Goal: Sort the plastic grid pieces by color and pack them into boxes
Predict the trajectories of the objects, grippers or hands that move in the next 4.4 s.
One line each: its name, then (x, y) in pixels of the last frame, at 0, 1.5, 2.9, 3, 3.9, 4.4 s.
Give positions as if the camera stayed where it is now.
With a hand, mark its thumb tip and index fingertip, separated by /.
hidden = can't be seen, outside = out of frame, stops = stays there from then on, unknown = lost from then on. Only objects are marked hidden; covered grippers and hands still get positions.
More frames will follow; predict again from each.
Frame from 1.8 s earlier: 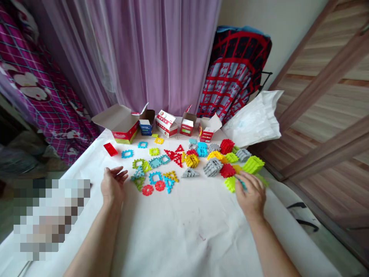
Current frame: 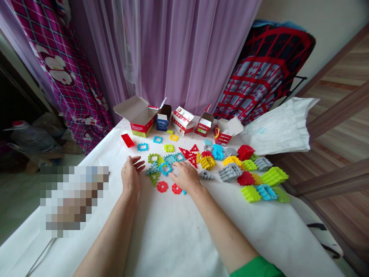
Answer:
blue square frame piece: (166, 168) (175, 168) (171, 172) (171, 171) (215, 144) (218, 148)
left hand: (129, 155)/(138, 158) (133, 156)/(139, 158) (135, 157)/(140, 158) (135, 157)/(140, 158) (138, 157)/(141, 157) (139, 156)/(143, 157)
right hand: (172, 173)/(172, 167) (181, 172)/(175, 164) (176, 178)/(173, 168) (174, 178)/(174, 168) (211, 146)/(219, 141) (218, 151)/(225, 148)

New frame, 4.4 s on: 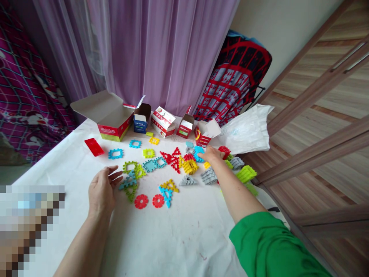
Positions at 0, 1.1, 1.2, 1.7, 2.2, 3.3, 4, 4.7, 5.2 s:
blue square frame piece: (135, 144) (135, 144) (135, 144) (135, 144) (135, 144) (199, 149) stops
left hand: (109, 168)/(116, 168) (111, 168)/(116, 168) (111, 168)/(116, 168) (109, 168)/(115, 169) (101, 169)/(108, 169) (109, 167)/(117, 169) stops
right hand: (199, 154)/(206, 150) (203, 160)/(198, 153) (202, 160)/(199, 153) (199, 161)/(199, 153) (156, 149)/(154, 144) (198, 147)/(205, 147) (200, 153)/(203, 151) (199, 150)/(201, 147) (196, 154)/(198, 149)

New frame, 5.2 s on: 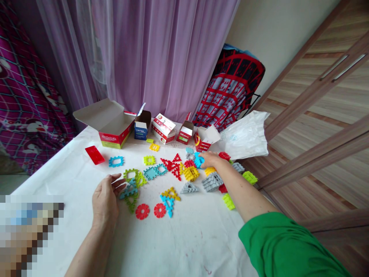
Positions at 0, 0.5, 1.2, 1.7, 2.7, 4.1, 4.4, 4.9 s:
gray-blue square frame piece: (160, 169) (160, 169) (161, 171) (161, 166) (158, 186) (162, 183) (163, 183) (248, 194)
gray-blue solid square tile: (150, 173) (150, 173) (150, 173) (152, 162) (155, 176) stops
left hand: (112, 176)/(118, 177) (111, 176)/(118, 177) (110, 176)/(117, 177) (113, 174)/(119, 176) (127, 175)/(128, 175) (126, 176)/(127, 175) (125, 176)/(126, 175) (128, 177)/(128, 175)
right hand: (197, 160)/(198, 156) (201, 168)/(198, 158) (165, 176)/(158, 168) (165, 162)/(159, 162) (155, 191)/(160, 182) (158, 188)/(167, 181) (156, 192)/(164, 176) (241, 197)/(248, 185)

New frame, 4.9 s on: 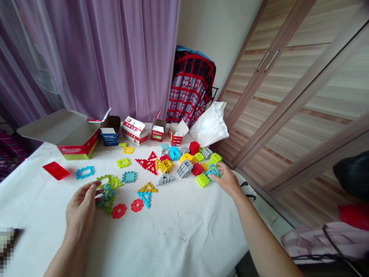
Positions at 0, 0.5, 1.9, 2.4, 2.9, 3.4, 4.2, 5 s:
gray-blue solid square tile: (129, 177) (129, 177) (129, 177) (129, 177) (132, 172) (132, 175) (183, 169) (176, 143)
left hand: (97, 183)/(98, 183) (100, 184)/(100, 183) (100, 184)/(99, 184) (87, 186)/(91, 185) (88, 185)/(91, 184) (87, 186)/(90, 185) (92, 185)/(92, 184) (98, 183)/(96, 184)
right hand: (209, 176)/(214, 165) (214, 177)/(216, 165) (211, 169)/(209, 161) (133, 186)/(128, 177) (138, 171)/(137, 168) (131, 179)/(137, 172) (183, 177)/(185, 162) (175, 146)/(179, 140)

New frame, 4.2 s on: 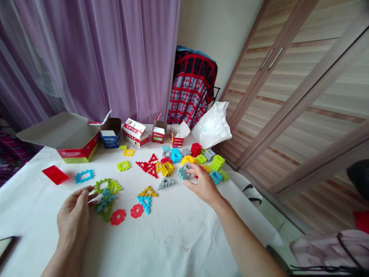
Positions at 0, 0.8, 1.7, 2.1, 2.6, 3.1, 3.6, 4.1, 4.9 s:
gray-blue solid square tile: (184, 173) (177, 145) (168, 148) (165, 149) stops
left hand: (90, 190)/(90, 189) (96, 188)/(94, 189) (95, 188)/(97, 190) (95, 189)/(97, 191) (96, 188)/(98, 191) (96, 188)/(98, 190) (96, 188)/(98, 190) (92, 189)/(95, 191) (62, 199)/(64, 195)
right hand: (184, 181)/(186, 166) (176, 149)/(180, 142) unknown

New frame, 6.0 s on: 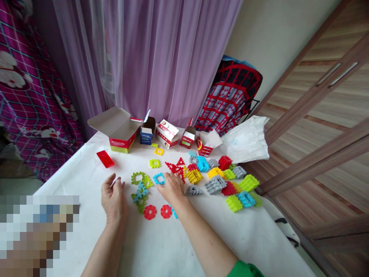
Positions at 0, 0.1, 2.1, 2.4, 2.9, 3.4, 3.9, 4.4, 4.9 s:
blue square frame piece: (159, 178) (162, 177) (202, 161) stops
gray-blue triangle piece: (141, 192) (141, 192) (141, 192) (141, 192) (141, 192) (144, 189) (156, 178) stops
lime green triangle piece: (141, 205) (141, 205) (141, 205) (141, 205) (141, 205) (138, 194) (149, 186) stops
left hand: (119, 178)/(115, 175) (119, 178)/(115, 175) (122, 178)/(117, 174) (122, 178)/(117, 175) (120, 178)/(117, 175) (114, 181)/(111, 176) (136, 185)/(136, 179) (140, 182)/(137, 182) (141, 178)/(140, 181)
right hand: (160, 184)/(163, 179) (164, 180)/(168, 173) (201, 159)/(204, 157) (203, 163)/(208, 161) (198, 160)/(200, 157) (140, 200)/(138, 190) (167, 211)/(159, 211) (171, 204)/(165, 201) (176, 202)/(170, 196)

